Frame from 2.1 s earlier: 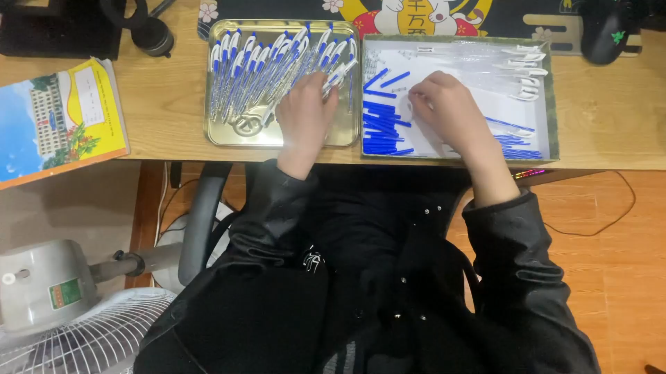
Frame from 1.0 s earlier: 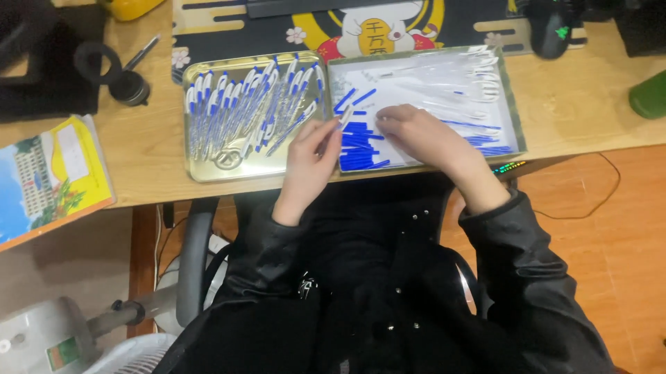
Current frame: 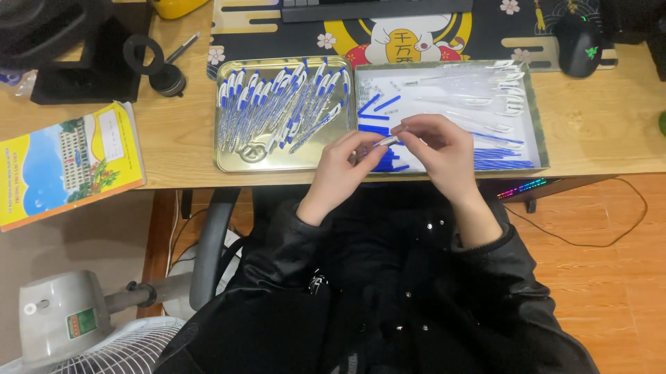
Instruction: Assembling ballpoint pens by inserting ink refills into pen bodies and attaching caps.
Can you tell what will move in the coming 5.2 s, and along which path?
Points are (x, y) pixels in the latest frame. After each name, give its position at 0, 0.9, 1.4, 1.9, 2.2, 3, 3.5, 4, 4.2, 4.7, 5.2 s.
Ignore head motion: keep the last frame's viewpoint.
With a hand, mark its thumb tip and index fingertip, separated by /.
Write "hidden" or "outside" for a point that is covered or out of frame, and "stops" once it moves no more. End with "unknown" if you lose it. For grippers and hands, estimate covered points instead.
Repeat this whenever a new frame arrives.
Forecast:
clear pen body with white clip: (377, 145) (378, 144) (378, 143) (366, 138) (364, 138) (355, 116) (354, 112) (372, 130) (376, 133) (379, 137) (373, 127)
thin blue ink refill: hidden hidden hidden hidden (457, 152) (478, 113) (444, 102) (483, 92) (470, 94) (453, 103) hidden
left hand: (385, 151)/(386, 139) (389, 149)/(386, 138) (387, 148)/(385, 136) (378, 143)/(376, 130) (375, 140)/(376, 130) (348, 130)/(346, 108) (352, 132)/(353, 111) (367, 142)/(372, 126) (372, 145)/(378, 130) (374, 147)/(383, 133) (370, 143)/(373, 128)
right hand: (395, 136)/(399, 121) (398, 130)/(410, 121) (399, 127)/(408, 120) (468, 141)/(465, 136) (461, 152)/(463, 151) (485, 102)/(496, 102) (445, 103)/(436, 98) (456, 102)/(449, 101) (445, 106)/(446, 96) (425, 116)/(427, 108) (404, 131)/(402, 122)

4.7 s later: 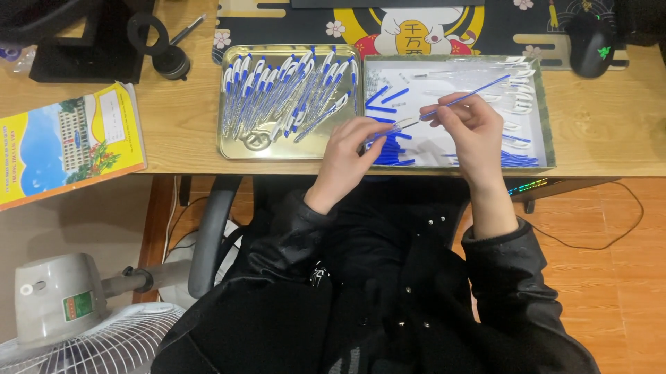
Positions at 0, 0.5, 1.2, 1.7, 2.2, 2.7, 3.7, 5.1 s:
clear pen body with white clip: (389, 129) (383, 118) (385, 124) (388, 127) (391, 127) (388, 129) (385, 126) (370, 121)
short blue pen plunger: hidden hidden (397, 130) (403, 132) (440, 112) (435, 112) (427, 115) hidden
left hand: (383, 140)/(393, 125) (379, 135)/(383, 119) (380, 138)/(386, 124) (382, 140)/(390, 125) (383, 138)/(393, 125) (381, 138)/(390, 125) (374, 132)/(381, 115) (362, 130)/(372, 112)
right hand: (437, 109)/(439, 101) (414, 124)/(412, 115) (406, 132)/(408, 126) (413, 141)/(405, 130) (443, 111)/(441, 101) (441, 108)/(438, 105) (435, 113)/(429, 111) (464, 112)/(452, 88)

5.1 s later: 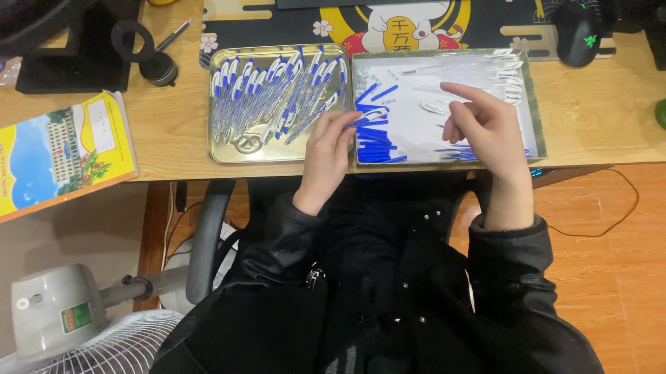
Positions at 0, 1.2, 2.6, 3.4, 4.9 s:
clear pen body with white clip: (360, 119) (358, 117) (264, 81) hidden hidden
left hand: (352, 129)/(361, 111) (347, 126)/(353, 113) (280, 92)/(267, 74) (350, 117)/(354, 107) (350, 193)/(349, 188)
right hand: (452, 107)/(440, 84) (448, 108)/(445, 70) (424, 121)/(413, 106) (441, 102)/(439, 95) (387, 126)/(382, 122)

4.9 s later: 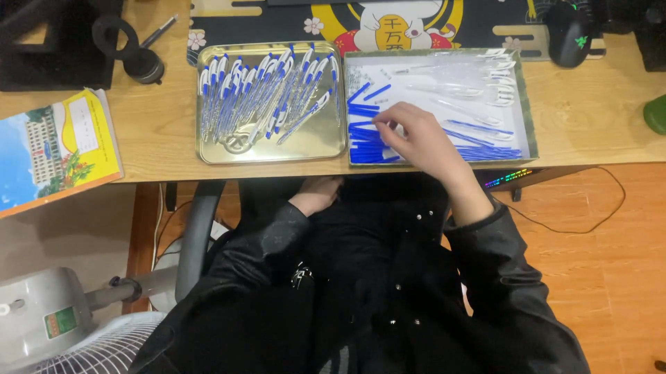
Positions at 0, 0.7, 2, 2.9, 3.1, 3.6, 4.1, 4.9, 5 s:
clear pen body with white clip: hidden (382, 196) (333, 131) (351, 152) (350, 151) (353, 153) (348, 150) stops
left hand: (342, 193)/(341, 188) (355, 257)/(396, 193) (330, 154)/(334, 120) (350, 163)/(356, 146) (348, 163)/(353, 146) (351, 164)/(358, 146) (348, 161)/(354, 142) (347, 156)/(353, 136) (347, 156)/(353, 137)
right hand: (378, 126)/(372, 122) (371, 125)/(365, 112) (385, 109)/(377, 102) (376, 140)/(372, 131) (382, 135)/(383, 125) (375, 139)/(376, 129) (385, 135)/(383, 104) (459, 145)/(460, 141) (459, 140)/(463, 139)

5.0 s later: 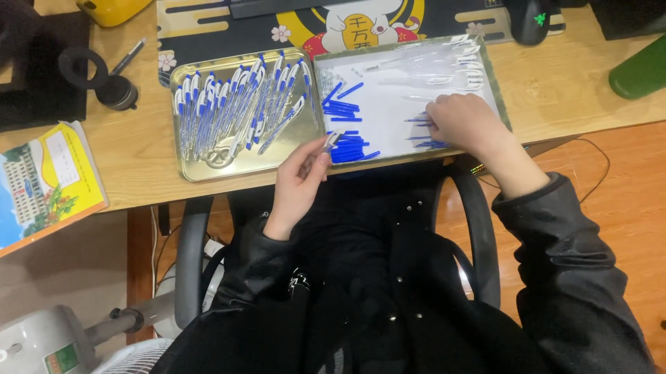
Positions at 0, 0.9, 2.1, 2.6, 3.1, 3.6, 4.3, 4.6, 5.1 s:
thin blue ink refill: (425, 121) (441, 74) hidden hidden hidden hidden hidden hidden hidden
short blue pen plunger: hidden hidden (341, 111) (349, 111) (366, 120) (362, 135) (372, 136) stops
right hand: (437, 128)/(440, 126) (416, 86)/(412, 82) (347, 118)/(343, 106) (351, 115)/(348, 106) (378, 124)/(360, 117) (353, 142)/(346, 135) (362, 137)/(355, 136) stops

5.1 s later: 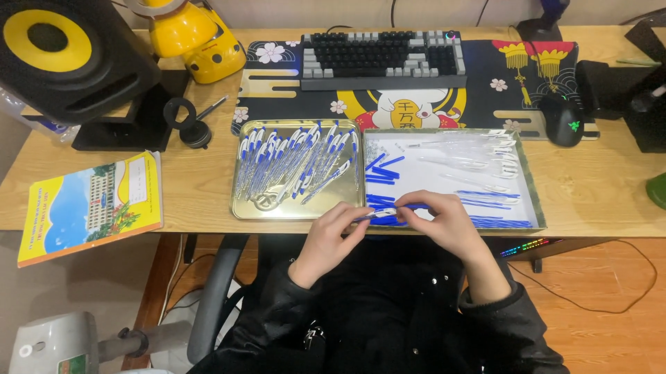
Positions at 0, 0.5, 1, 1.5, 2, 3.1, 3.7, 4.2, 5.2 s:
clear pen body with white clip: (373, 215) (370, 215) (379, 228) (361, 233) (364, 230) (367, 224) (351, 214) stops
left hand: (368, 224)/(373, 212) (367, 224)/(372, 211) (378, 234)/(381, 222) (384, 239)/(350, 245) (383, 235)/(357, 236) (374, 232)/(363, 225) (356, 219)/(344, 198) (357, 218)/(349, 209) (358, 219)/(343, 191)
right hand: (400, 209)/(393, 204) (400, 212)/(394, 207) (396, 216)/(391, 213) (383, 232)/(378, 228) (391, 231)/(382, 227) (390, 237)/(396, 176) (395, 230)/(378, 201) (426, 261)/(398, 251) (384, 261)/(382, 203)

